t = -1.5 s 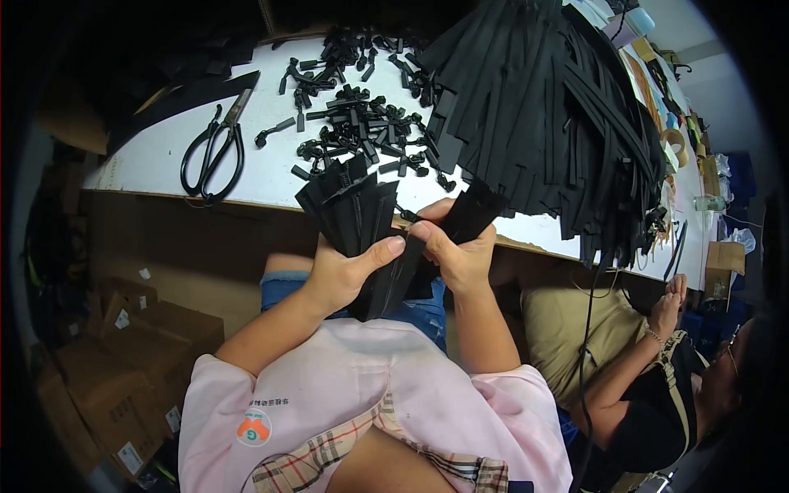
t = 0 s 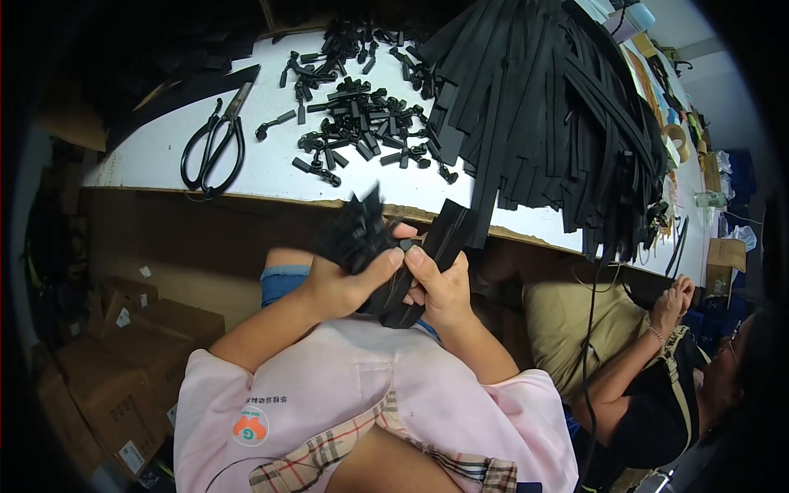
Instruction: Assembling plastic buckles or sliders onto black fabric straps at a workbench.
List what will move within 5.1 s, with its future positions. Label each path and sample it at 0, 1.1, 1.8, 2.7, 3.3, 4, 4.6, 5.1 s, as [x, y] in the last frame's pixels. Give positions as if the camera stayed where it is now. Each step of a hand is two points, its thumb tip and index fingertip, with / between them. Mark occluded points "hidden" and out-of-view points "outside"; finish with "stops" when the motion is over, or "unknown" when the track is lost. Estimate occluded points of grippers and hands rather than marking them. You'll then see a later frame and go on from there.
thick bundle of black zipper strips: [359, 244] [364, 266] [366, 273] [379, 224] [375, 219] [376, 212] [352, 213] [345, 224]
small bunch of black zipper strips with sliders: [444, 244] [450, 309] [466, 288] [428, 230] [470, 236] [423, 238] [374, 340] [461, 194]
black zipper slider: [406, 245] hidden [418, 259] hidden hidden hidden hidden hidden
left hand: [397, 256]/[403, 233] [405, 285]/[406, 267] [411, 276]/[405, 268] [396, 226]/[391, 225] [411, 237]/[407, 232] [402, 265]/[400, 252] [387, 234]/[384, 242] [392, 245]/[385, 233]
right hand: [413, 249]/[401, 260] [416, 277]/[424, 256] [420, 274]/[430, 261] [410, 229]/[403, 246] [425, 237]/[425, 238] [414, 241]/[420, 206] [371, 304]/[378, 301] [447, 199]/[459, 186]

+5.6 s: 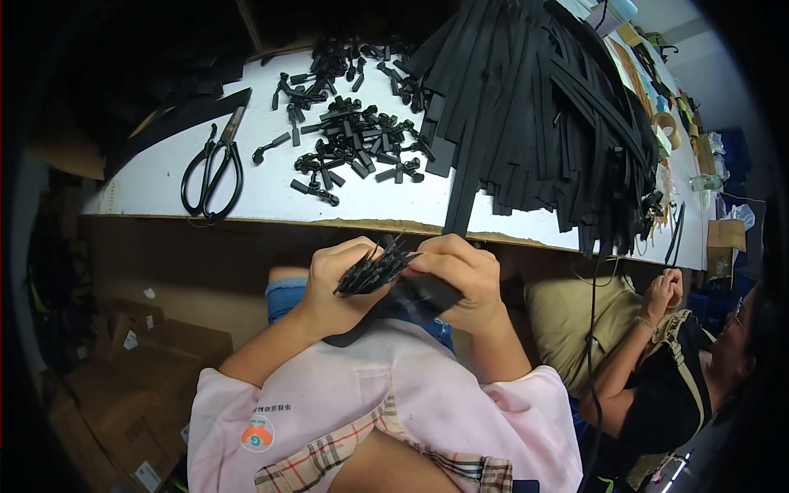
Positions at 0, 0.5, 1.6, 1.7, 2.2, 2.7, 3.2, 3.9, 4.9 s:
thick bundle of black zipper strips: [370, 275] [333, 242] [352, 246] [347, 232] [382, 230] [355, 235] [374, 242] [334, 238] [341, 236]
small bunch of black zipper strips with sliders: [432, 293] [434, 254] [441, 264] [439, 260] [420, 236] [439, 234] [408, 266] [394, 285] [449, 242]
left hand: [391, 277]/[386, 265] [371, 268]/[377, 242] [386, 260]/[393, 245] [385, 253]/[388, 251] [384, 235]/[380, 239] [399, 246]/[395, 247] [403, 288]/[399, 278] [376, 249]/[375, 254] [390, 254]/[387, 241]
right hand: [417, 273]/[416, 254] [402, 276]/[396, 278] [403, 274]/[405, 278] [408, 271]/[404, 281] [403, 246]/[400, 262] [401, 258]/[400, 258] [400, 266]/[399, 216] [382, 285]/[384, 272] [411, 255]/[408, 236]

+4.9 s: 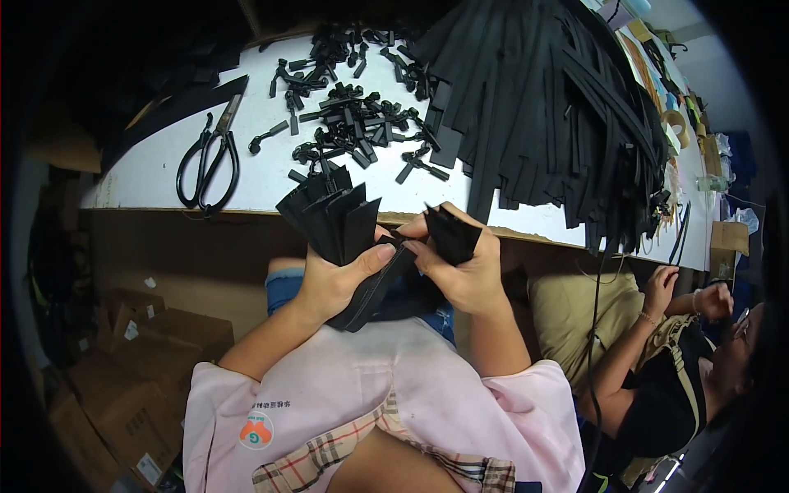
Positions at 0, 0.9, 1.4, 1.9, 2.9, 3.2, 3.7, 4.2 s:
thick bundle of black zipper strips: [339, 230] [343, 229] [341, 224] [386, 222] [355, 232] [322, 216] [364, 236] [348, 244]
small bunch of black zipper strips with sliders: [452, 238] [434, 249] [440, 260] [425, 234] [457, 262] [396, 289] [465, 283] [457, 247]
left hand: [390, 250]/[388, 236] [383, 263]/[388, 242] [383, 253]/[386, 249] [392, 228]/[378, 229] [397, 240]/[392, 243] [372, 227]/[370, 225] [380, 264]/[395, 256] [390, 261]/[387, 264]
right hand: [413, 251]/[410, 231] [409, 271]/[405, 268] [404, 270]/[399, 274] [405, 239]/[396, 245] [416, 247]/[416, 250] [371, 332]/[372, 309] [413, 267]/[424, 248] [411, 254]/[415, 261]

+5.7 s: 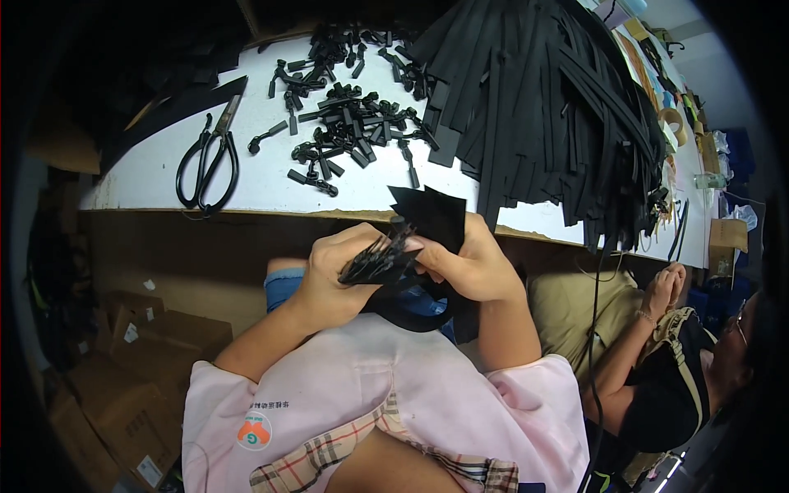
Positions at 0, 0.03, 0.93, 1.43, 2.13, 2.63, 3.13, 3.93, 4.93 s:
thick bundle of black zipper strips: [376, 264] [375, 261] [338, 230] [333, 239] [319, 248] [248, 199] [254, 223] [241, 227] [232, 235]
small bunch of black zipper strips with sliders: [436, 222] [435, 221] [426, 237] [425, 259] [439, 297] [433, 218] [665, 98] [637, 74] [603, 64]
left hand: [398, 271]/[393, 249] [395, 268]/[391, 248] [381, 261]/[389, 242] [377, 256]/[385, 237] [381, 268]/[380, 256] [298, 204]/[307, 198] [285, 216]/[286, 222] [274, 219]/[278, 226] [259, 226]/[271, 232]
right hand: [416, 240]/[413, 237] [412, 239]/[410, 237] [401, 264]/[395, 259] [392, 255]/[398, 256] [387, 287]/[404, 275] [423, 247]/[420, 197] [696, 146]/[679, 132] [617, 75]/[653, 71] [576, 101]/[581, 73]

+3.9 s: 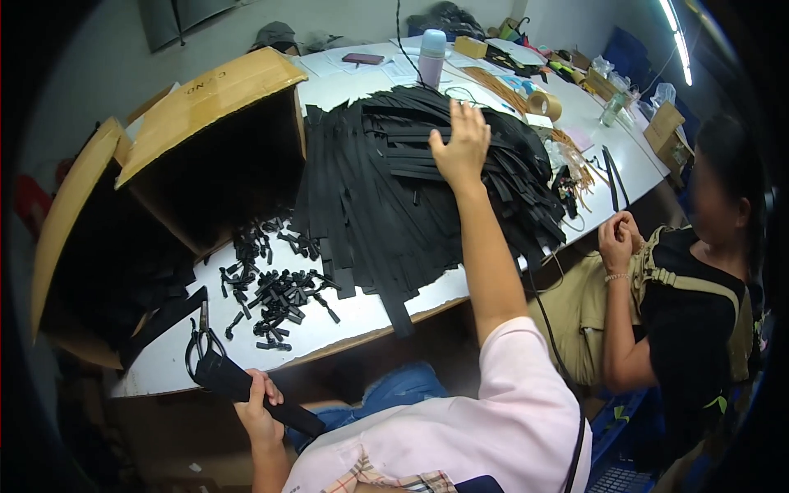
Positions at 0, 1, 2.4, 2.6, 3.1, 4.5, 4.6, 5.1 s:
thick bundle of black zipper strips: [237, 385] [234, 391] [300, 378] [316, 383] [282, 376] stops
small bunch of black zipper strips with sliders: [450, 118] [429, 131] hidden hidden hidden hidden hidden hidden
left hand: [255, 375]/[260, 379] [248, 381]/[258, 384] [307, 387]/[326, 395] [311, 386]/[341, 406] [308, 382]/[312, 383] [306, 380]/[309, 387] [301, 378]/[307, 385] [307, 379]/[307, 372]
right hand: [438, 133]/[459, 102] [429, 178]/[419, 153] [333, 327]/[319, 313] [329, 371]/[311, 357] [310, 351]/[292, 326] [312, 413]/[327, 411] [309, 398]/[318, 392] [324, 313]/[331, 305]

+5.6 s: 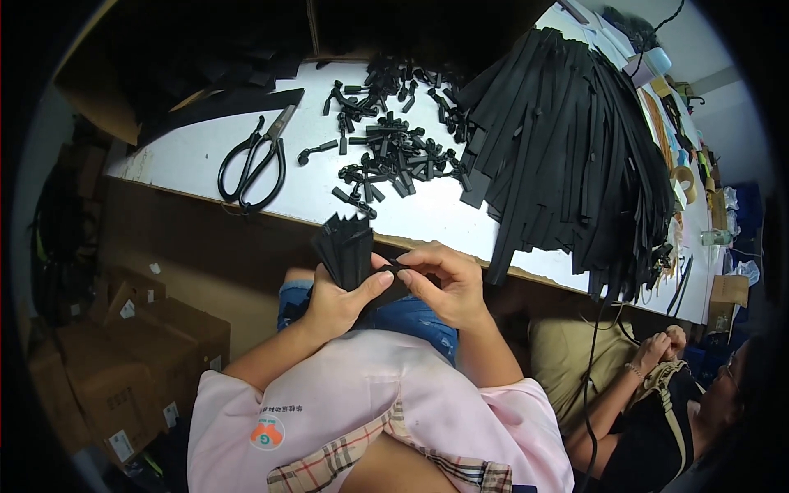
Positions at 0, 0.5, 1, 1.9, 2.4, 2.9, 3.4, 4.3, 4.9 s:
thick bundle of black zipper strips: [348, 259] [345, 255] [352, 247] [371, 250] [410, 249] [380, 282] [388, 278] [387, 302] [387, 289]
black zipper slider: [396, 266] [396, 269] [403, 280] [408, 269] hidden hidden hidden [431, 279] hidden
left hand: [388, 278]/[383, 264] [385, 263]/[380, 242] [387, 274]/[394, 257] [394, 268]/[390, 267] [413, 252]/[405, 250] [414, 289]/[412, 281] [414, 292]/[414, 287] [418, 300]/[416, 289] [418, 296]/[421, 288]
right hand: [407, 276]/[404, 260] [394, 284]/[400, 268] [409, 283]/[415, 286] [414, 278]/[411, 291] [423, 263]/[421, 272] [426, 293]/[428, 279] [427, 292]/[430, 278] [424, 300]/[439, 282] [425, 293]/[433, 277]

